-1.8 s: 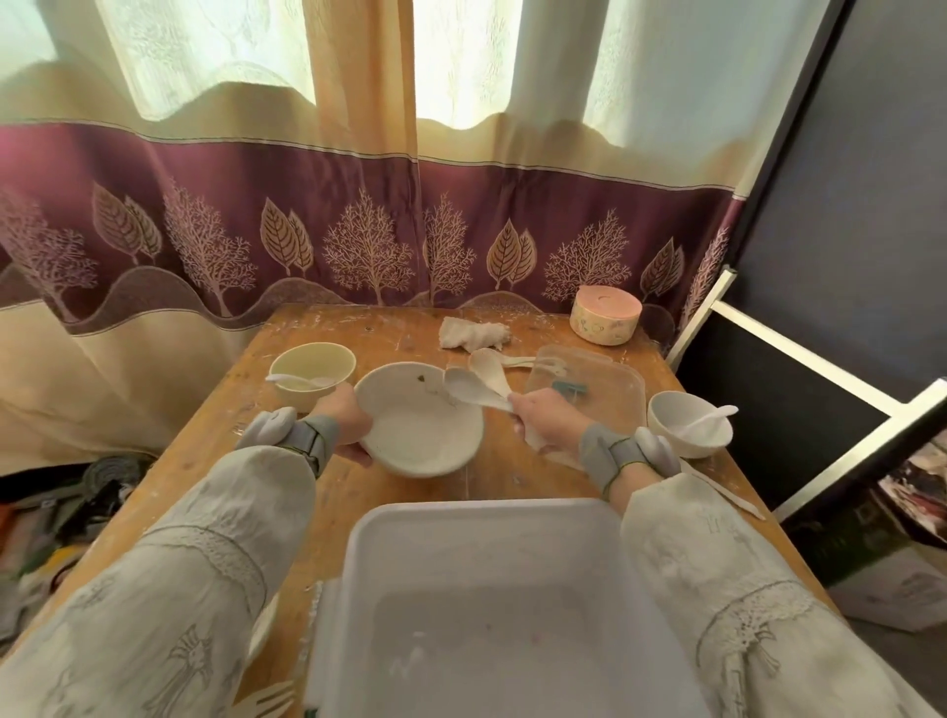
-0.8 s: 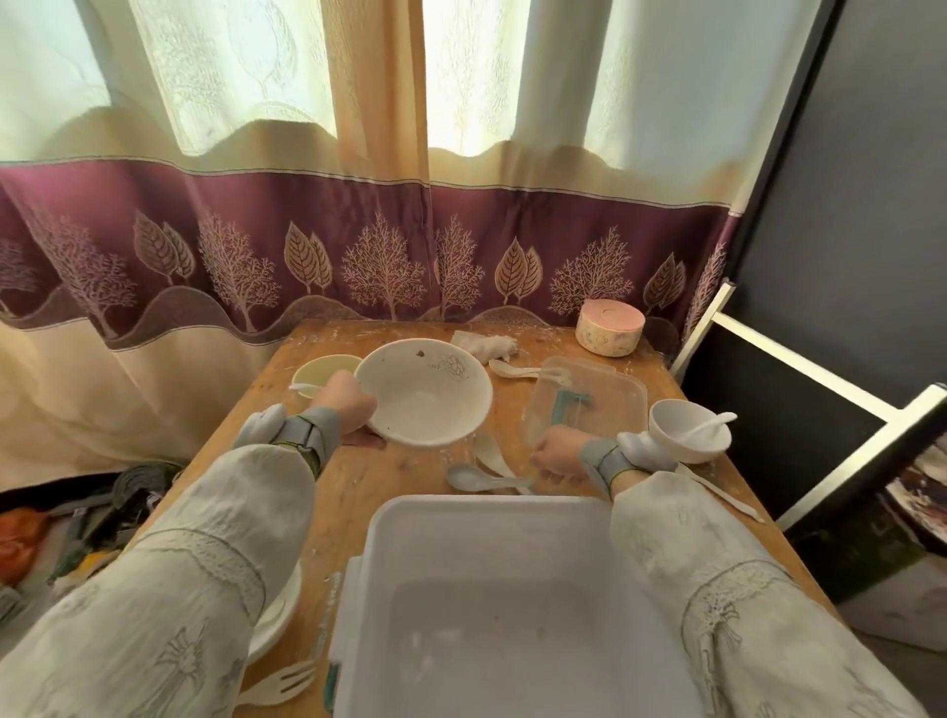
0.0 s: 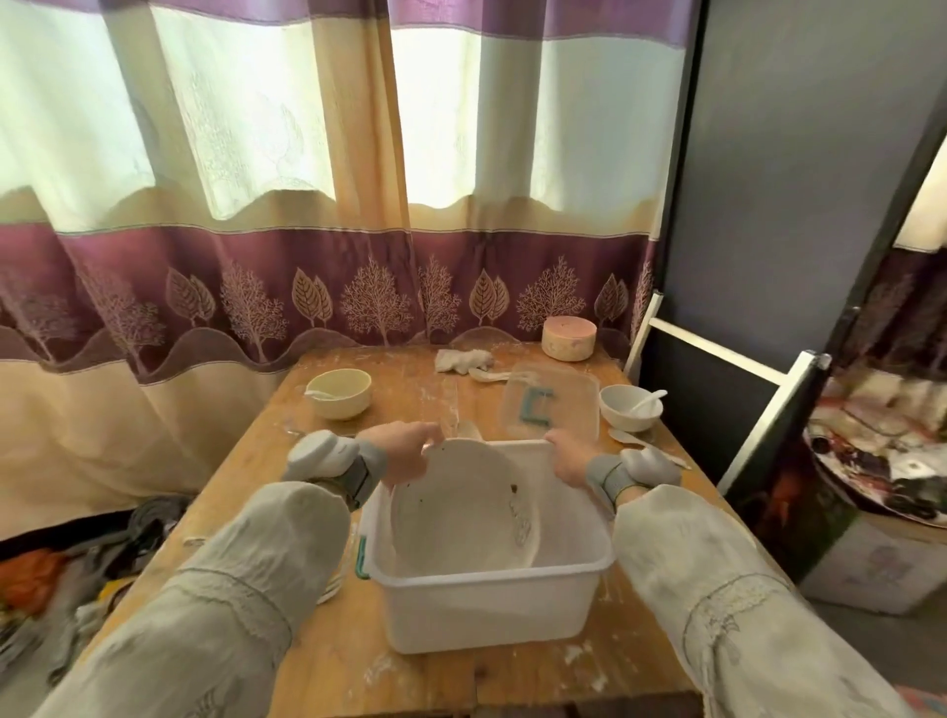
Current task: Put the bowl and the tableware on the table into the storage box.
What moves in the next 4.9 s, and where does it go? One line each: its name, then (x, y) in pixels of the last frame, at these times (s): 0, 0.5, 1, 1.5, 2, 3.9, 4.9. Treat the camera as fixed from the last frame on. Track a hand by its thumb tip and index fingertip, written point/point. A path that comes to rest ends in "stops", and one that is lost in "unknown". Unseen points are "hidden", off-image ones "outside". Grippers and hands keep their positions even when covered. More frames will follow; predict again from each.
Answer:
yellow bowl: (339, 394) (339, 394) (339, 394) (339, 394) (340, 390) (460, 516) (448, 531)
small white plastic spoon: (321, 394) (321, 394) (321, 394) (321, 394) (319, 384) (327, 450) (327, 450)
long white spoon with printed handle: (195, 540) (195, 540) (195, 540) (195, 540) (195, 540) (195, 540) (224, 550)
left hand: (423, 454)/(443, 442) (421, 470)/(415, 459) (346, 421)/(348, 431) (306, 389)/(296, 405) (302, 381)/(305, 387) (372, 459)/(381, 478) (301, 473)/(314, 476)
right hand: (552, 455)/(542, 439) (553, 455)/(547, 450) (461, 420)/(461, 434) (364, 388)/(380, 401) (359, 399)/(361, 400) (503, 512)/(498, 510) (420, 440)/(424, 463)

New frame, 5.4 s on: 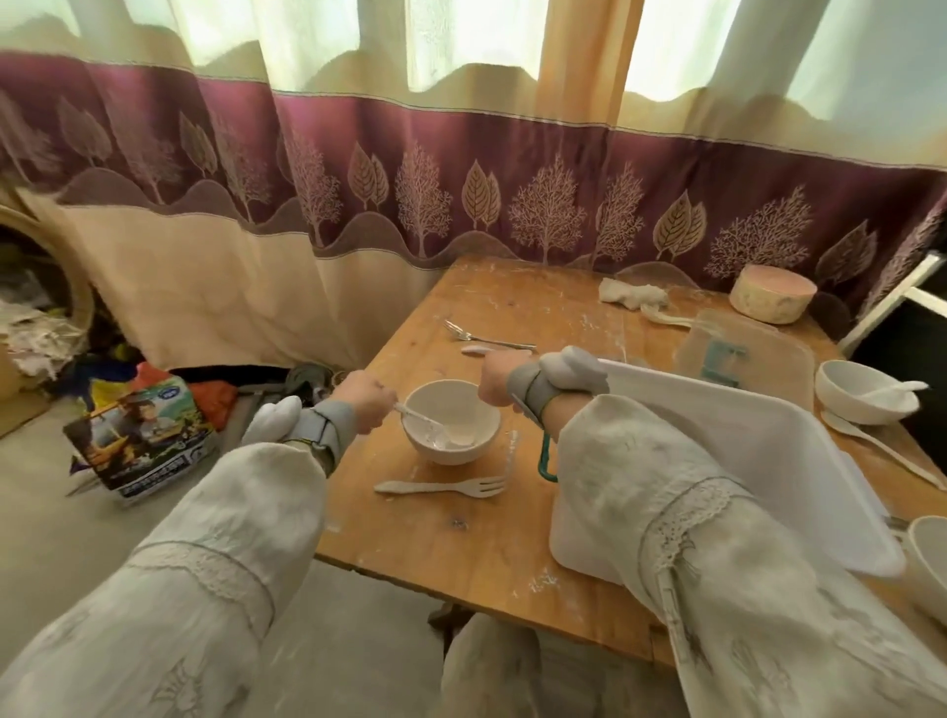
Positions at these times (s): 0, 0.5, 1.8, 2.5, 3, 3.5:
white bowl: (450, 420) (458, 388) (677, 467) (771, 496) stops
long white spoon with printed handle: (434, 425) (408, 389) hidden hidden hidden hidden
white bowl: (928, 563) (928, 563) (928, 563) (901, 557) (882, 552) (870, 484)
left hand: (390, 391)/(391, 412) (336, 387)/(359, 385) (583, 372)/(578, 356) (650, 382)/(634, 348) (841, 438)/(813, 413) (840, 414)/(811, 418)
right hand: (488, 376)/(492, 384) (488, 370)/(498, 370) (710, 435)/(686, 443) (820, 406)/(812, 431) outside outside

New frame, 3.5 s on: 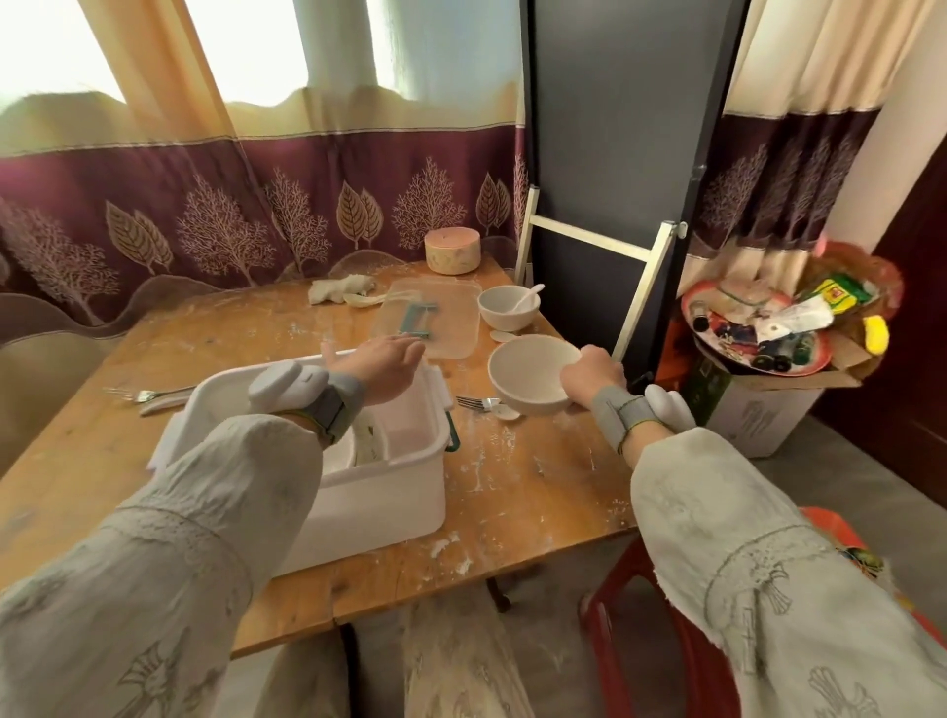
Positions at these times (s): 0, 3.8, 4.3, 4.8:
white bowl: (534, 373) hidden hidden (288, 487)
glossy white bowl: (509, 308) (509, 308) (507, 302) (425, 267)
right hand: (573, 370)/(576, 365) (536, 309)/(536, 335) (521, 314)/(520, 320) (457, 272)/(452, 290)

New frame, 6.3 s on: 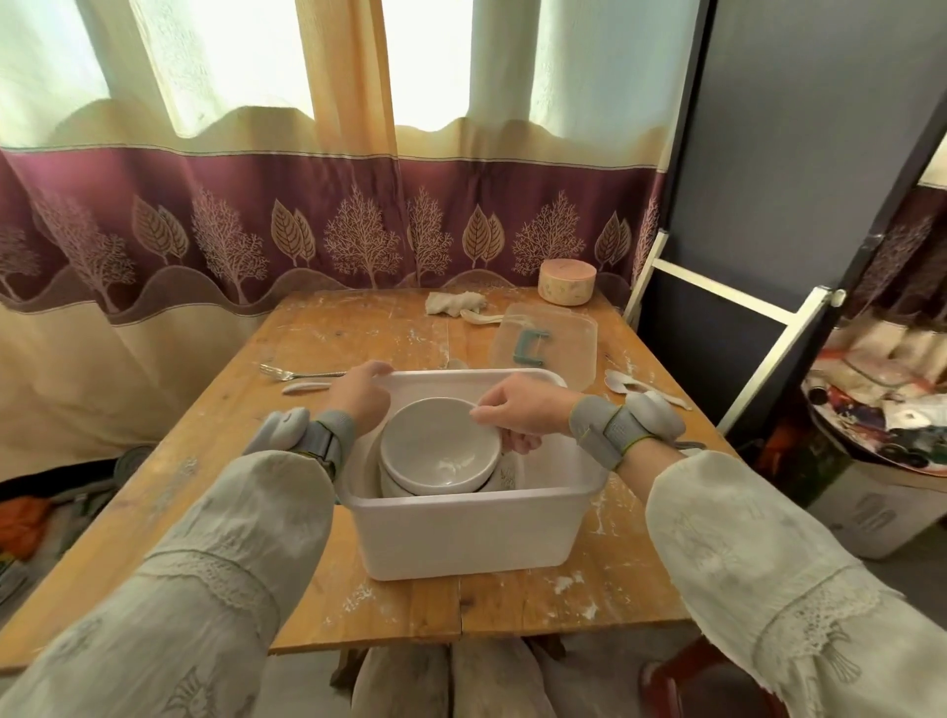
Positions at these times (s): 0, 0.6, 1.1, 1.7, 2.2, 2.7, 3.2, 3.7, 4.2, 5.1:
large metal fork: (618, 447) (618, 447) (604, 434) (607, 363) (582, 313) (574, 317) (607, 333) (560, 356) (516, 385) (501, 424)
cream plastic spoon: (639, 458) (639, 458) (619, 448) (615, 382) (576, 308) (532, 340) (546, 426) (534, 464) hidden hidden
left hand: (366, 390)/(388, 366) (522, 368)/(506, 378) (514, 364)/(505, 374) (512, 361)/(504, 382) (549, 346)/(546, 359) (535, 376)/(531, 382) (537, 461)/(533, 460) (468, 351)/(471, 366) (436, 369)/(447, 373) (360, 371)/(390, 374)
right hand: (476, 410)/(477, 436) (643, 423)/(630, 425) (644, 452)/(641, 442) (622, 394)/(619, 407) (567, 322)/(557, 328) (564, 323)/(549, 323) (593, 336)/(582, 339) (541, 366)/(546, 373) (528, 416)/(530, 415) (476, 386)/(485, 394)

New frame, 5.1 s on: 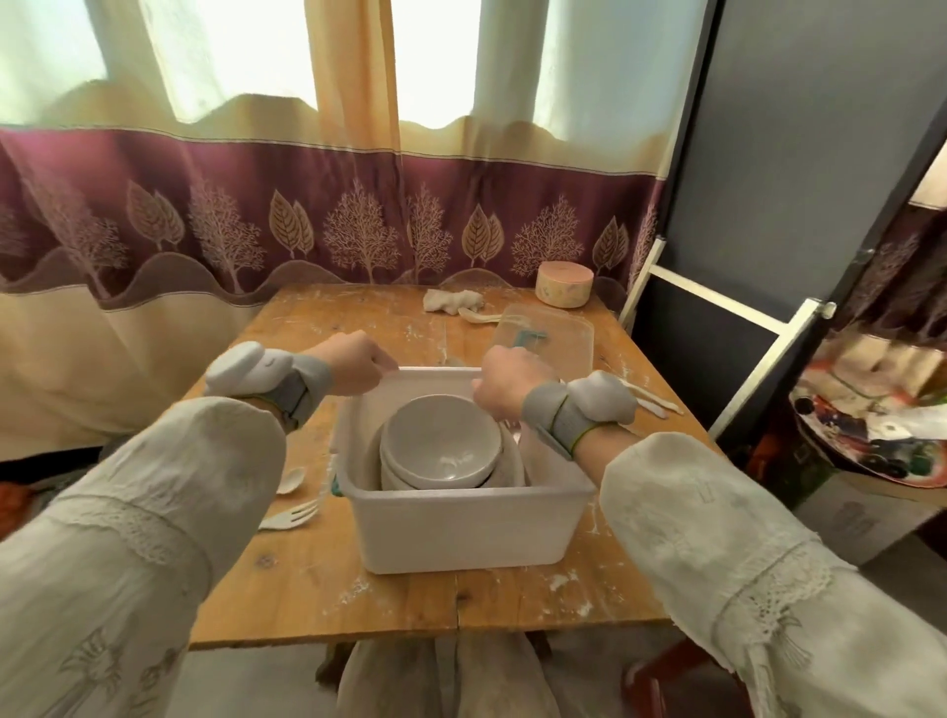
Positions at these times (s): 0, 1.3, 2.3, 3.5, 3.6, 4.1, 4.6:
long white spoon with printed handle: (291, 480) (229, 494) (435, 337) (553, 459) (553, 459) (553, 459) hidden
cream plastic fork: (289, 518) (215, 538) (498, 283) (541, 410) (540, 444) (559, 454) (559, 454)
left hand: (370, 364)/(399, 368) (202, 506)/(195, 515) (405, 267)/(409, 265) (449, 350)/(472, 353) (439, 356)/(464, 363) (466, 358)/(468, 368) (597, 367)/(595, 374)
right hand: (485, 383)/(493, 392) (242, 515)/(247, 519) (493, 249)/(492, 269) (539, 368)/(537, 372) (527, 404)/(534, 416) (538, 377)/(535, 389) (687, 394)/(678, 407)

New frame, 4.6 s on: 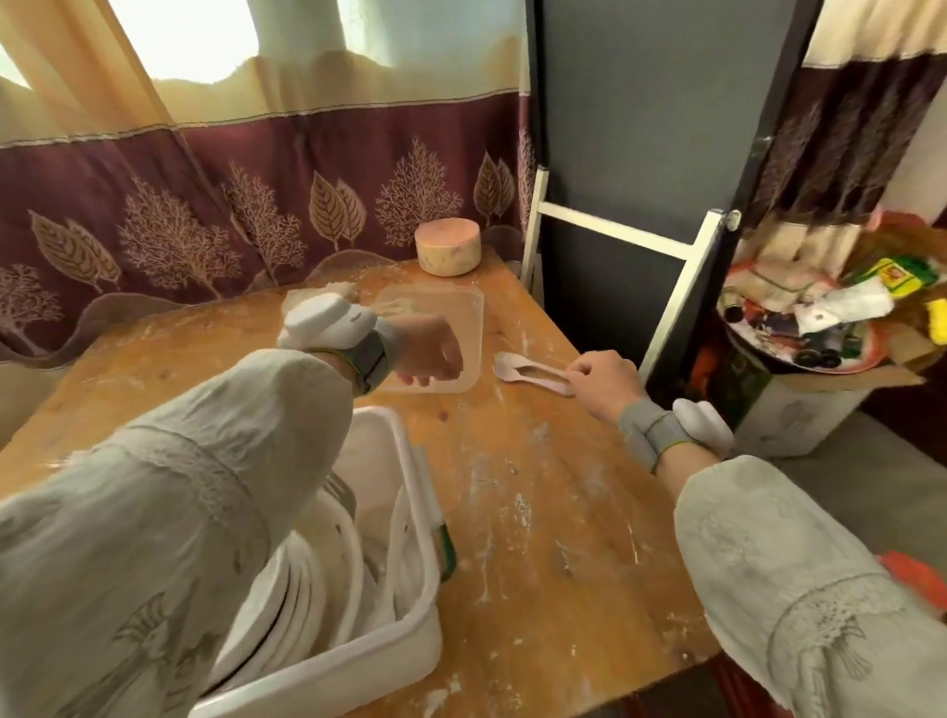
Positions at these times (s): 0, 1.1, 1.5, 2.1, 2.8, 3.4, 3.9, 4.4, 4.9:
small white plastic spoon: (49, 492) (49, 492) (49, 492) (49, 492) (49, 492) (49, 492) (49, 492) (49, 492) (76, 468)
small white plastic spoon: (533, 379) (493, 362) (420, 337) (377, 524) hidden hidden hidden hidden hidden
cream plastic spoon: (536, 366) (551, 349) (495, 335) (406, 347) (353, 487) (376, 527) hidden hidden hidden
slim metal fork: (9, 482) (9, 482) (9, 482) (9, 482) (9, 482) (9, 482) (9, 482) (9, 482) (60, 456)
left hand: (452, 368)/(457, 373) (510, 348)/(530, 315) (446, 286)/(448, 254) (365, 482)/(382, 481) (248, 431)/(266, 424) (236, 436)/(263, 434) (97, 453)/(119, 469) (65, 445)/(104, 429) (114, 447)/(122, 456)
right hand: (576, 367)/(572, 382) (581, 333)/(573, 334) (515, 279)/(508, 281) (426, 262)/(422, 262) (335, 391)/(325, 394) (319, 478)/(327, 480) (179, 396)/(196, 419) (144, 433)/(158, 433) (131, 466)/(148, 455)

